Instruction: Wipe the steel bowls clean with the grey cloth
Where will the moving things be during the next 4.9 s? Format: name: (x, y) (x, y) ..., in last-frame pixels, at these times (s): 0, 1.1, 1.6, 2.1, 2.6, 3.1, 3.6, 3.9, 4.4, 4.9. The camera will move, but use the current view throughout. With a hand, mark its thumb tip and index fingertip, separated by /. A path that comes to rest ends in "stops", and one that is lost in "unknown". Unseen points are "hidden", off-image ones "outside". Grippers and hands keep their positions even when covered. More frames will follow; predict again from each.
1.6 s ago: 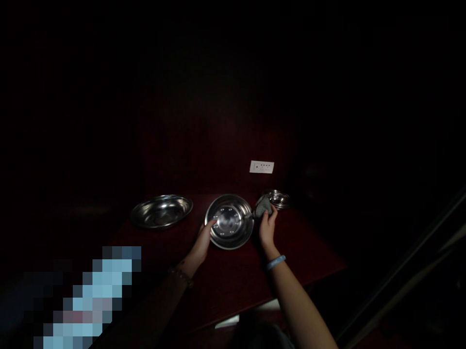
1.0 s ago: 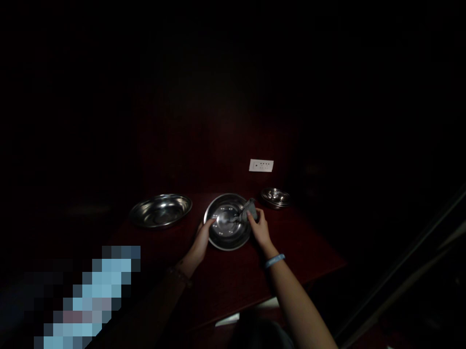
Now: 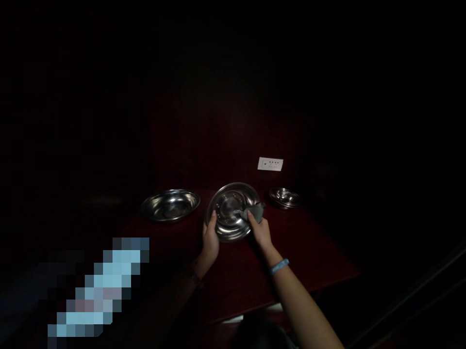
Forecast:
round steel bowl: (233, 210) (243, 212) (241, 205) (241, 210) (238, 205) (242, 205) (229, 205) (232, 205) (229, 215) (239, 223)
grey cloth: (255, 212) (268, 208) (261, 211) (266, 208) (260, 211) (264, 210) (248, 218) (249, 218) (253, 227) (257, 241)
left hand: (215, 212)/(214, 207) (226, 216)/(225, 219) (232, 217)/(230, 213) unknown
right hand: (248, 212)/(245, 214) (262, 210)/(260, 211) (253, 212)/(250, 212) (259, 210)/(257, 212) (252, 212)/(248, 215) (256, 210)/(253, 212) (241, 219)/(236, 224) (240, 221)/(236, 221) (250, 228)/(239, 223) (253, 247)/(248, 238)

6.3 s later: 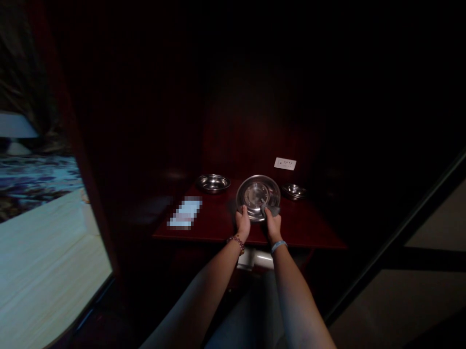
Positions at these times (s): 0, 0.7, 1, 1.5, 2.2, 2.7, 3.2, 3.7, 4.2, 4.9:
round steel bowl: (258, 198) (265, 195) (264, 195) (261, 197) (266, 194) (262, 197) (268, 194) (265, 197) (269, 194) (265, 198)
left hand: (246, 206)/(249, 208) (263, 212)/(261, 205) (259, 211)/(256, 205) (248, 204)/(246, 204) (265, 214)/(263, 210) (249, 201)/(252, 204) (268, 218)/(263, 213) (249, 201)/(253, 201) (265, 213)/(261, 210) (248, 201)/(251, 202)

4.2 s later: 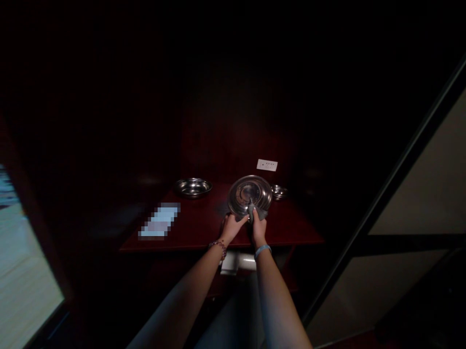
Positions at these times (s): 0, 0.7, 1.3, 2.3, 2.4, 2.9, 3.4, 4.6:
round steel bowl: (250, 197) (247, 201) (251, 198) (244, 200) (242, 202) (248, 197) stops
left hand: (247, 216)/(244, 213) (230, 205)/(233, 206) (245, 213)/(245, 210) (236, 212)/(235, 208) (231, 210)/(230, 208) (249, 216)/(249, 212) (234, 206)/(237, 207) (238, 213)/(238, 206)

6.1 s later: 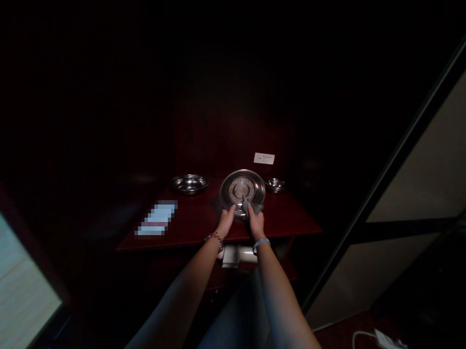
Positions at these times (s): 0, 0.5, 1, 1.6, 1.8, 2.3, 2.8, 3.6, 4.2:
left hand: (235, 205)/(235, 201) (240, 206)/(230, 196) (240, 205)/(236, 199) (229, 200)/(226, 196) (234, 201)/(231, 197) (239, 205)/(233, 198) (232, 203)/(225, 196) (242, 207)/(239, 201) (240, 206)/(240, 203)

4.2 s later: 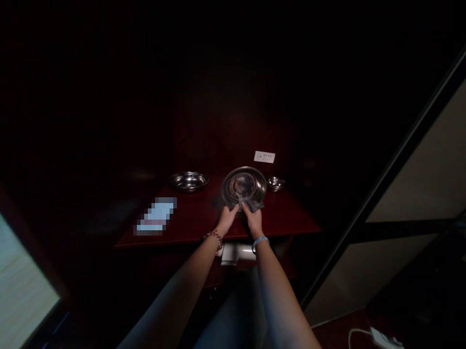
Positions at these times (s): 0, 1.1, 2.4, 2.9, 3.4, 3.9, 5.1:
left hand: (240, 204)/(239, 201) (232, 199)/(231, 194) (238, 206)/(240, 215) stops

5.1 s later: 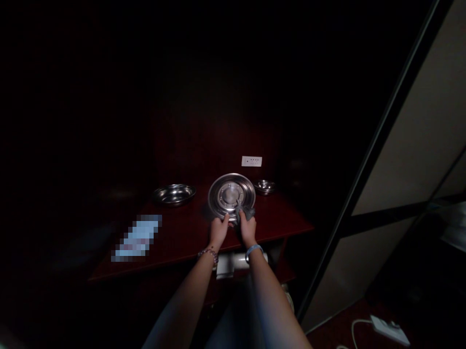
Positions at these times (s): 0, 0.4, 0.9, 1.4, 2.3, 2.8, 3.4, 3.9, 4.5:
left hand: (229, 214)/(233, 225) (229, 213)/(232, 226) (229, 212)/(231, 225) (219, 207)/(220, 220) (227, 208)/(228, 221) (236, 213)/(234, 216) (232, 211)/(233, 216) (223, 208)/(225, 214) (234, 214)/(233, 225)

